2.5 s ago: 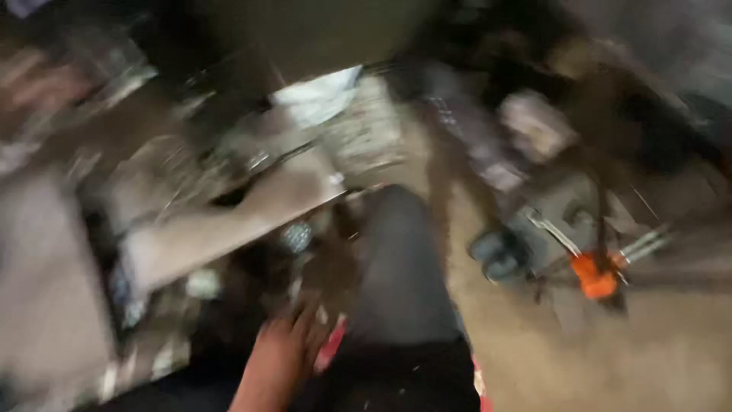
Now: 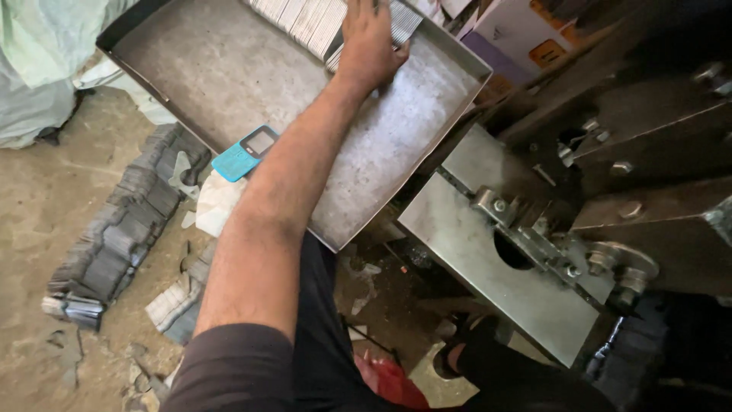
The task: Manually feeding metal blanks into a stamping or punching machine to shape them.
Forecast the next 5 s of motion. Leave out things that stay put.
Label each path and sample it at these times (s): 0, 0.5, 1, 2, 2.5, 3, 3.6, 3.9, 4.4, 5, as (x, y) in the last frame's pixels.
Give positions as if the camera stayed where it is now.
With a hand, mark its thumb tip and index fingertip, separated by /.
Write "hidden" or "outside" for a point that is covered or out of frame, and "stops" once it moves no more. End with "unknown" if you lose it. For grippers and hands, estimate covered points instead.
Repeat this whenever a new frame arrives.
stack of metal blanks: (395, 25) (395, 20) (379, 124) (457, 151) (470, 171) (473, 176) (475, 199) stops
flat notched metal blank: hidden hidden hidden hidden hidden hidden (492, 221) (540, 263) (548, 266) (503, 265)
left hand: (407, 41)/outside (401, 40)/(368, 9) (391, 134)/(362, 102) (459, 180)/(477, 147) (481, 222)/(507, 170) (459, 205)/(462, 187) (487, 229)/(496, 207) (509, 291)/(521, 273) (515, 292)/(527, 273) (464, 273)/(473, 257)

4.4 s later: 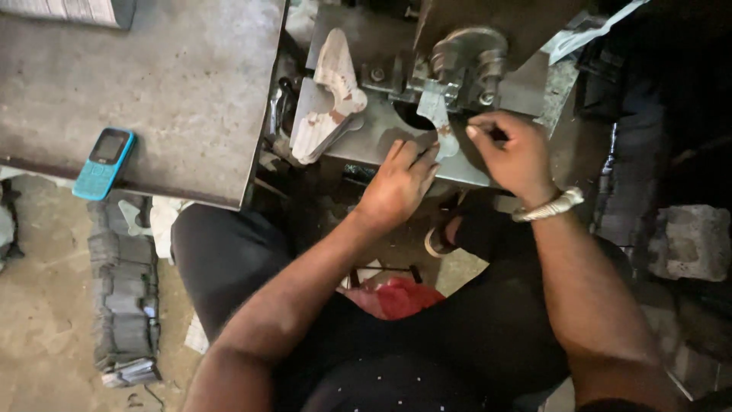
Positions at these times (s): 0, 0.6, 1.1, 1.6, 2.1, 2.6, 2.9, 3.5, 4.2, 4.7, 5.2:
flat notched metal blank: (439, 126) (388, 147) (372, 186) (398, 144) (441, 137) (439, 132) (459, 139) (513, 100) (522, 98) stops
flat notched metal blank: hidden hidden hidden hidden hidden (400, 107) (438, 140) (451, 113) (439, 121) (440, 129) (437, 128)
left hand: (436, 170)/(438, 145) (383, 179)/(383, 160) (354, 196)/(347, 143) (262, 125)/(255, 99) (341, 123)/(345, 103) (378, 147)/(382, 120) (425, 170)/(434, 141) (443, 160)/(446, 134) (440, 162)/(437, 138) (340, 120)/(335, 92) (373, 130)/(372, 100)
right hand: (471, 128)/(475, 119) (399, 172)/(383, 151) (393, 190)/(384, 173) (401, 129)/(394, 138) (450, 129)/(443, 128) (446, 113)/(436, 120) (472, 132)/(466, 134) (531, 89)/(537, 84) (449, 154)/(440, 129) (448, 106)/(438, 115) (444, 107)/(434, 116)

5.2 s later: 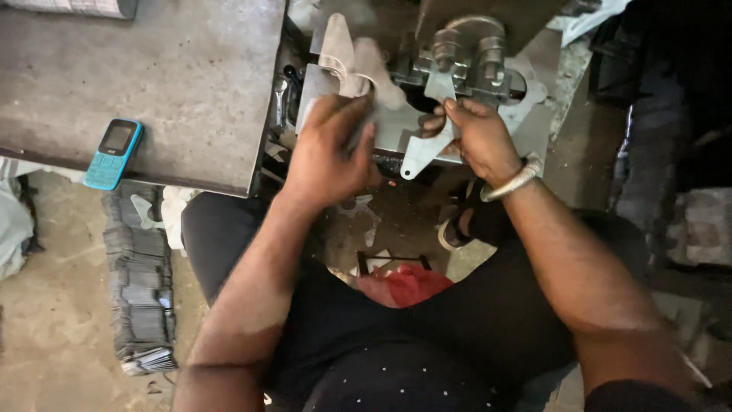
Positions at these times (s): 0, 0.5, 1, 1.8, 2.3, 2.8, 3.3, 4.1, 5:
flat notched metal blank: (440, 124) (520, 130) (528, 93) (529, 85) (529, 85) (529, 85) hidden hidden hidden
flat notched metal blank: (377, 85) (449, 107) (454, 107) (420, 133) (445, 115) (442, 117) (514, 110) (520, 99) (527, 82)
flat notched metal blank: hidden hidden hidden hidden hidden hidden (437, 107) (450, 111) (449, 137)
left hand: (369, 128)/(367, 97) (442, 151)/(445, 123) (444, 156)/(448, 126) (402, 133)/(390, 109) (335, 108)/(337, 83) (335, 112)/(336, 85) (419, 160)/(428, 134) (440, 160)/(448, 127) (360, 95)/(342, 69)
right hand: (448, 101)/(437, 111) (538, 126)/(533, 124) (549, 75)/(559, 61) (450, 156)/(447, 144) (452, 94)/(442, 105) (452, 99)/(442, 109) (518, 103)/(510, 111) (534, 67)/(546, 61) (455, 121)/(445, 133)

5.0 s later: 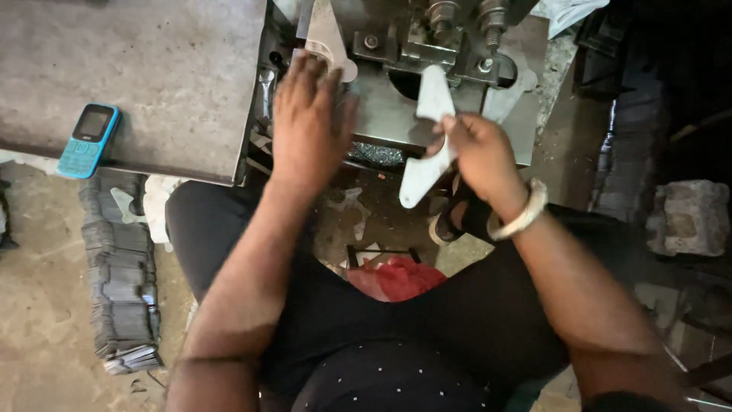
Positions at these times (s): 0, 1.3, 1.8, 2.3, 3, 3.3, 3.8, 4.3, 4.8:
flat notched metal blank: (439, 137) (520, 114) (511, 95) (520, 80) (520, 80) (520, 80) hidden hidden hidden
flat notched metal blank: hidden (436, 110) (439, 104) (434, 102) (430, 114) (428, 111) (497, 117) (519, 101) (524, 94)
flat notched metal blank with rust spots: hidden (328, 69) (328, 69) (328, 69) (328, 69) (332, 55) (435, 97) (447, 102) (452, 104)
left hand: (351, 92)/(333, 64) (429, 150)/(429, 124) (433, 149)/(434, 120) (428, 153)/(429, 134) (321, 103)/(321, 78) (334, 94)/(334, 74) (428, 135)/(431, 112) (432, 150)/(438, 124) (437, 143)/(444, 118)
right hand: (445, 122)/(435, 133) (538, 105)/(532, 105) (531, 75)/(540, 63) (444, 149)/(427, 114) (438, 93)/(425, 102) (437, 93)/(424, 102) (514, 111)/(509, 112) (549, 70)/(568, 49) (572, 237)/(578, 237)

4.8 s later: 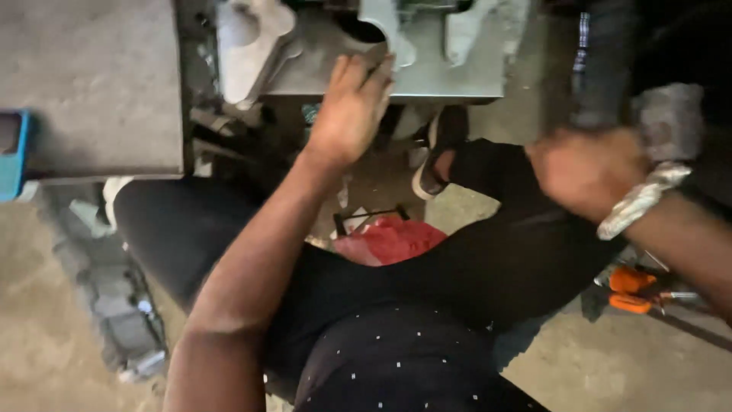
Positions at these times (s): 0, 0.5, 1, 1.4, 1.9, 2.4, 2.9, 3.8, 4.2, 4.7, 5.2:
flat notched metal blank with rust spots: (392, 39) (387, 42) (397, 84) (393, 77) (392, 64) (390, 65) (450, 67) (478, 8) stops
flat notched metal blank: hidden hidden hidden hidden hidden (279, 23) (374, 52) (383, 50) (384, 106) (377, 84) (389, 71)
left hand: (388, 88)/(390, 58) (391, 86)/(395, 57) (407, 120)/(402, 94) (188, 60)/(76, 6) (270, 70)/(249, 33) (281, 73)/(272, 33) (375, 107)/(376, 75) (389, 108)/(390, 72) (391, 116)/(376, 75) (270, 65)/(252, 32) (264, 70)/(245, 32)
right hand: (544, 164)/(551, 163) (484, 173)/(493, 171) (434, 147)/(423, 106) (403, 63)/(396, 76) (404, 40)/(395, 55) (399, 41)/(388, 56) (473, 55)/(465, 54) (414, 89)/(398, 66) (412, 110)/(402, 92) (377, 59)/(371, 73) (397, 49)/(387, 61)

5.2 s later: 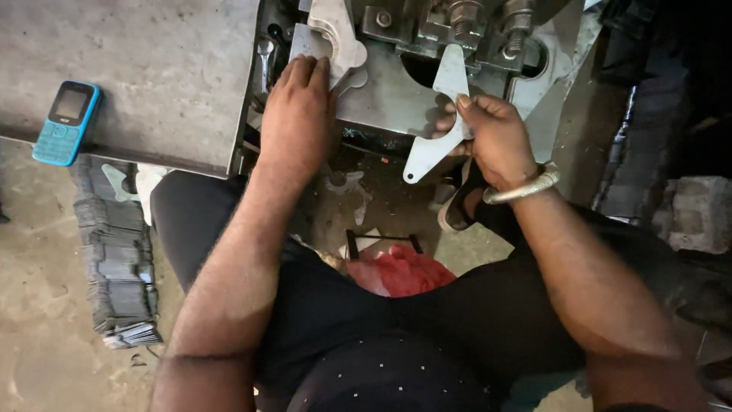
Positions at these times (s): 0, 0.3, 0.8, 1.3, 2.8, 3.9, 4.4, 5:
flat notched metal blank: (451, 117) (447, 96) (445, 107) (544, 107) (545, 71) hidden hidden hidden
flat notched metal blank: hidden hidden (345, 44) (454, 94) (444, 103) (541, 95) (541, 76) (547, 69)
left hand: (330, 94)/(323, 55) (328, 89)/(321, 55) (331, 93)/(331, 53) (441, 142)/(448, 110) (328, 96)/(320, 63) (441, 134)/(444, 103) (443, 145)/(450, 108) (440, 150)/(443, 126)
right hand: (463, 98)/(450, 107) (460, 75)/(448, 83) (455, 80)/(443, 89) (561, 93)/(558, 88) (453, 76)/(444, 87) (557, 87)/(561, 91) (577, 54)/(588, 38) (453, 142)/(444, 109)

